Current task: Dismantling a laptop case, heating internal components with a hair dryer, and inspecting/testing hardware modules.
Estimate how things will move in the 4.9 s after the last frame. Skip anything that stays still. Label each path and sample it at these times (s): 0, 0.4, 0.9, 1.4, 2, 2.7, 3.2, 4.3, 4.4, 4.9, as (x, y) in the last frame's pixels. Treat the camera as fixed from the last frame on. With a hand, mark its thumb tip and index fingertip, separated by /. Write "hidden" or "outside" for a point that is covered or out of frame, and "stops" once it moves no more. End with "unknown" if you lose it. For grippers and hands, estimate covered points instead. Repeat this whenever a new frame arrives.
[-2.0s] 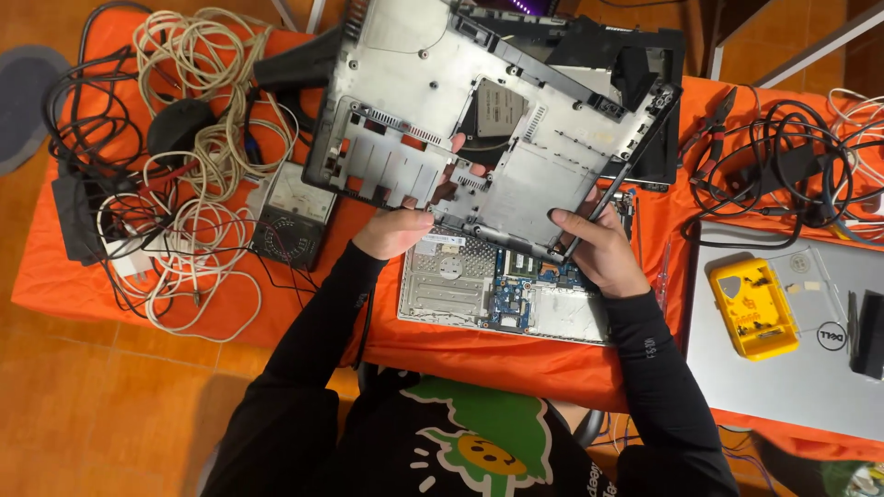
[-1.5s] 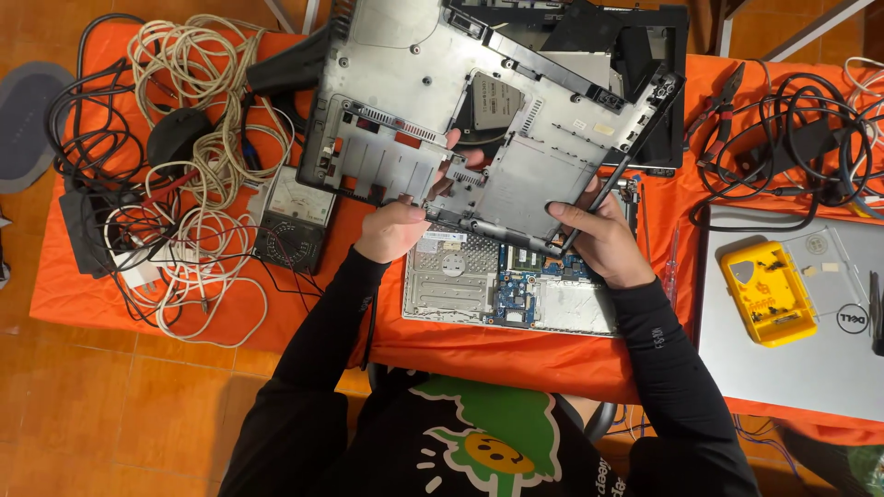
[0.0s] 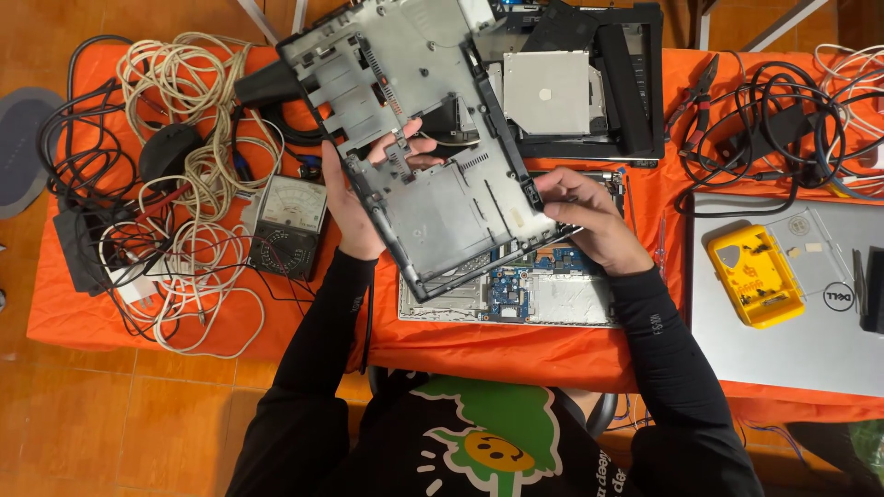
laptop bottom case shell: (418, 145) (467, 170) (477, 176) (552, 137) (629, 101) (589, 130) stops
small clear-handled screwdriver: (660, 246) (660, 246) (660, 246) hidden hidden hidden hidden (672, 238) (672, 223) (552, 195)
left hand: (316, 146)/(417, 125) (351, 142)/(448, 158) (367, 150)/(461, 166) (369, 154)/(430, 150) (375, 154)/(424, 139) (461, 229)/(454, 190) (509, 291)/(503, 223) (512, 270)/(505, 216) (512, 269)/(505, 216) (508, 282)/(507, 224)
right hand: (552, 207)/(541, 186) (546, 195)/(518, 185) (545, 200)/(530, 198) (603, 162)/(599, 156) (628, 155)/(626, 161) (571, 169)/(561, 160) (538, 219)/(536, 205) (659, 254)/(674, 248) (672, 249)/(679, 249) (558, 213)/(559, 198)

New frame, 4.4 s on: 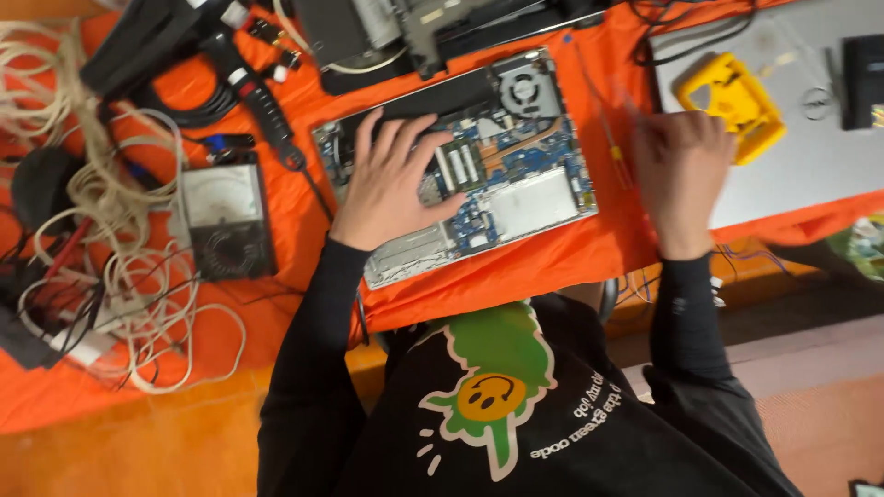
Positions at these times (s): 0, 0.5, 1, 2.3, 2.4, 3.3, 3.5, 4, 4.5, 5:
small clear-handled screwdriver: (631, 110) (482, 106) (537, 74) (502, 199) (503, 200) (504, 205) (505, 204) (517, 196) (522, 142) (561, 99)
left hand: (460, 199)/(441, 138) (458, 215)/(445, 147) (455, 222)/(446, 152) (444, 222)/(428, 155) (445, 221)/(429, 153) (447, 221)/(427, 152) (449, 218)/(429, 150) (452, 219)/(432, 153) (453, 217)/(433, 156) (452, 210)/(432, 142)
right hand: (636, 139)/(643, 137) (499, 123)/(498, 104) (551, 92)/(551, 82) (494, 209)/(498, 195) (496, 209)/(499, 199) (492, 215)/(493, 204) (493, 214)/(493, 204) (502, 204)/(503, 197) (520, 147)/(522, 134) (559, 105)/(568, 100)

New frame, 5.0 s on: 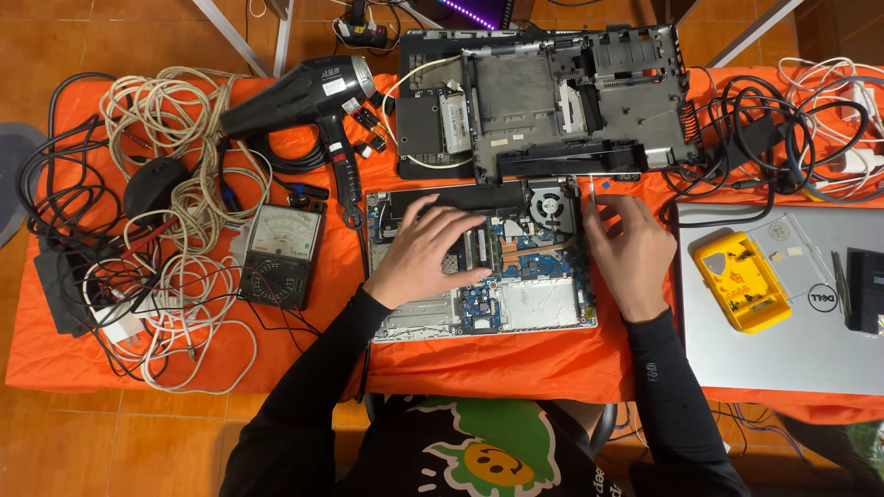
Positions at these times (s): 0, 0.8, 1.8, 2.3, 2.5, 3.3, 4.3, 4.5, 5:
small clear-handled screwdriver: (594, 200) (587, 230) stops
green RAM module: (477, 248) (487, 205) (491, 218) (494, 216) (491, 219) (488, 226) (479, 234) (484, 230) (457, 207)
left hand: (487, 278)/(478, 219) (455, 194)/(504, 190) (474, 228)/(482, 200) (477, 239)/(479, 194) (475, 242)/(479, 196) (477, 247)/(480, 207) (485, 257)/(486, 223) (484, 252)/(485, 217) (451, 220)/(449, 183)
right hand: (591, 205)/(599, 201) (502, 242)/(514, 188) (519, 227)/(522, 224) (509, 238)/(521, 204) (508, 240)/(519, 207) (502, 248)/(514, 217) (498, 253)/(507, 221) (501, 251)/(510, 219) (506, 232)/(517, 194)

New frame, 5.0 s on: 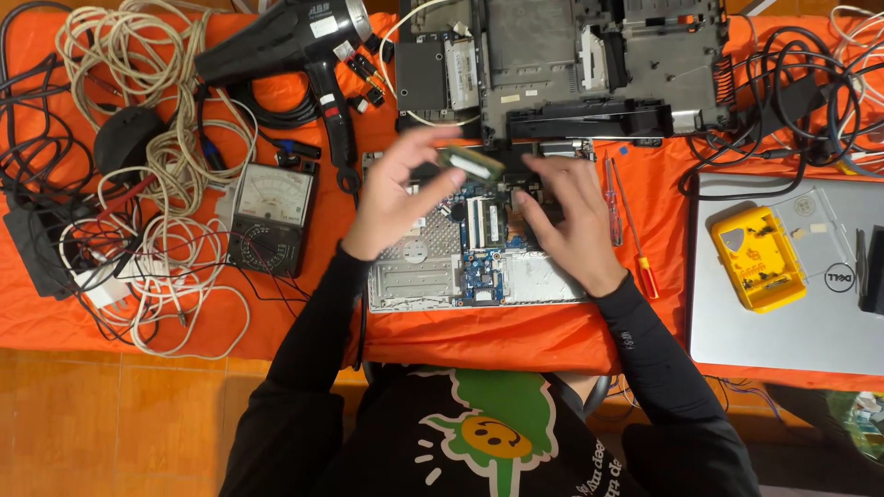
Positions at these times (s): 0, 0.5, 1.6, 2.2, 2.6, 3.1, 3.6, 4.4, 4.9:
green RAM module: (472, 164) (444, 156) (453, 188) (464, 190) stops
red multimeter probe: (127, 196) (127, 196) (127, 196) (127, 196) (114, 187) (101, 178) (287, 195) (496, 184) (513, 167)
black multimeter probe: hidden hidden hidden hidden hidden hidden hidden (143, 209) (60, 217)
left hand: (461, 180)/(460, 138) (434, 165)/(429, 142) (447, 198)/(448, 175) (433, 177)/(428, 159) (158, 146)/(146, 129) (106, 167)/(96, 173) (322, 208)/(315, 186) (124, 227)/(135, 209) (75, 202)/(77, 198)
right hand: (519, 195)/(534, 153) (476, 216)/(482, 175) (501, 217)/(505, 204) (502, 218)/(501, 202) (509, 207)/(512, 198) (513, 207)/(515, 198) (411, 218)/(404, 166) (481, 182)/(486, 175) (501, 172)/(501, 160)

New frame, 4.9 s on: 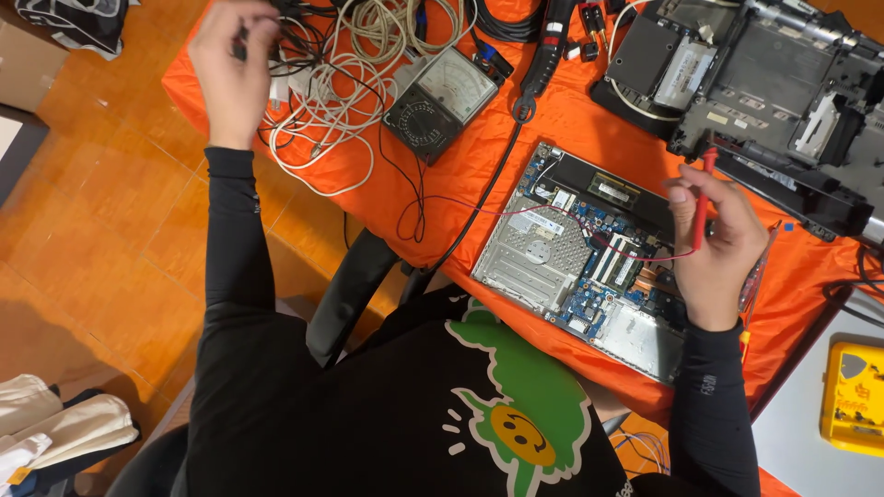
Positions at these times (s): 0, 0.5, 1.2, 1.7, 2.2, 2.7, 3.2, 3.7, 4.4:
red multimeter probe: (703, 197) (781, 218) (698, 208) (692, 204) (689, 208) (688, 212) (686, 213) (683, 214) (695, 212)
black multimeter probe: (249, 34) (568, 60) (609, 134) (612, 148) (611, 153) (611, 158) (611, 158) (612, 156) (611, 149)
left hand: (265, 27)/(270, 24) (559, 69)/(571, 60) (610, 137)/(617, 123) (608, 152)/(611, 155) (608, 157)/(590, 156) (606, 164)/(608, 164) (611, 167)/(611, 165) (611, 166)/(616, 163) (613, 161)/(619, 158)
right hand: (674, 194)/(680, 183) (754, 196)/(739, 176) (664, 198)/(651, 192) (655, 200)/(645, 191) (650, 206)/(642, 194) (649, 208)/(640, 196) (647, 209)/(640, 199) (652, 209)/(645, 200) (661, 202)/(650, 198)

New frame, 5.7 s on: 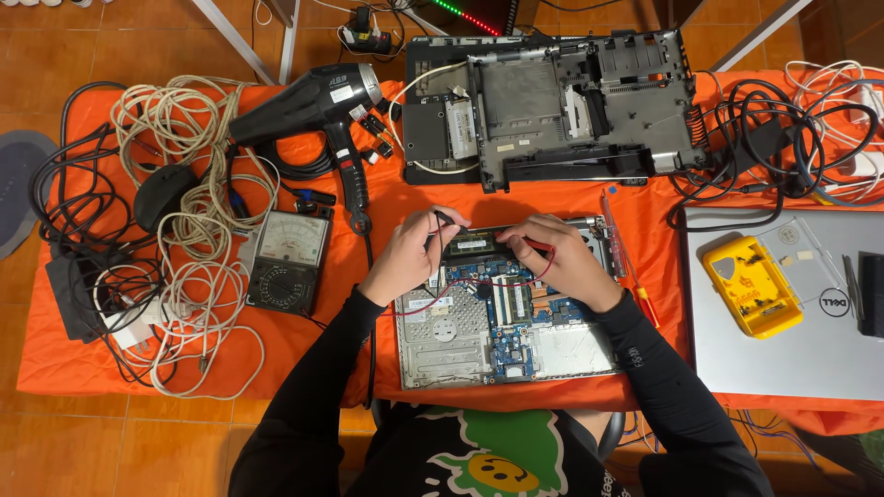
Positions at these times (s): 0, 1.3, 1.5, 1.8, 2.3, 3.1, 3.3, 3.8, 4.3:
red multimeter probe: (533, 244) (528, 255) (529, 255) (530, 254) (529, 255) (528, 252) (526, 254) (495, 242) (495, 230)
black multimeter probe: (447, 221) (437, 226) (438, 227) (435, 225) (430, 225) (427, 223) (424, 224) (421, 219) (428, 223)
left hand: (454, 228)/(459, 221) (448, 240)/(443, 236) (447, 239)/(446, 235) (440, 238)/(440, 230) (437, 237)/(436, 231) (433, 233)/(434, 227) (431, 235)/(431, 229) (431, 230)/(426, 230) (438, 235)/(436, 228)
right hand: (514, 243)/(505, 240) (504, 250)/(498, 250) (506, 250)/(500, 250) (503, 251)/(500, 249) (503, 253)/(499, 250) (501, 251)/(497, 246) (501, 251)/(494, 249) (491, 260)/(484, 247) (485, 262)/(483, 238)

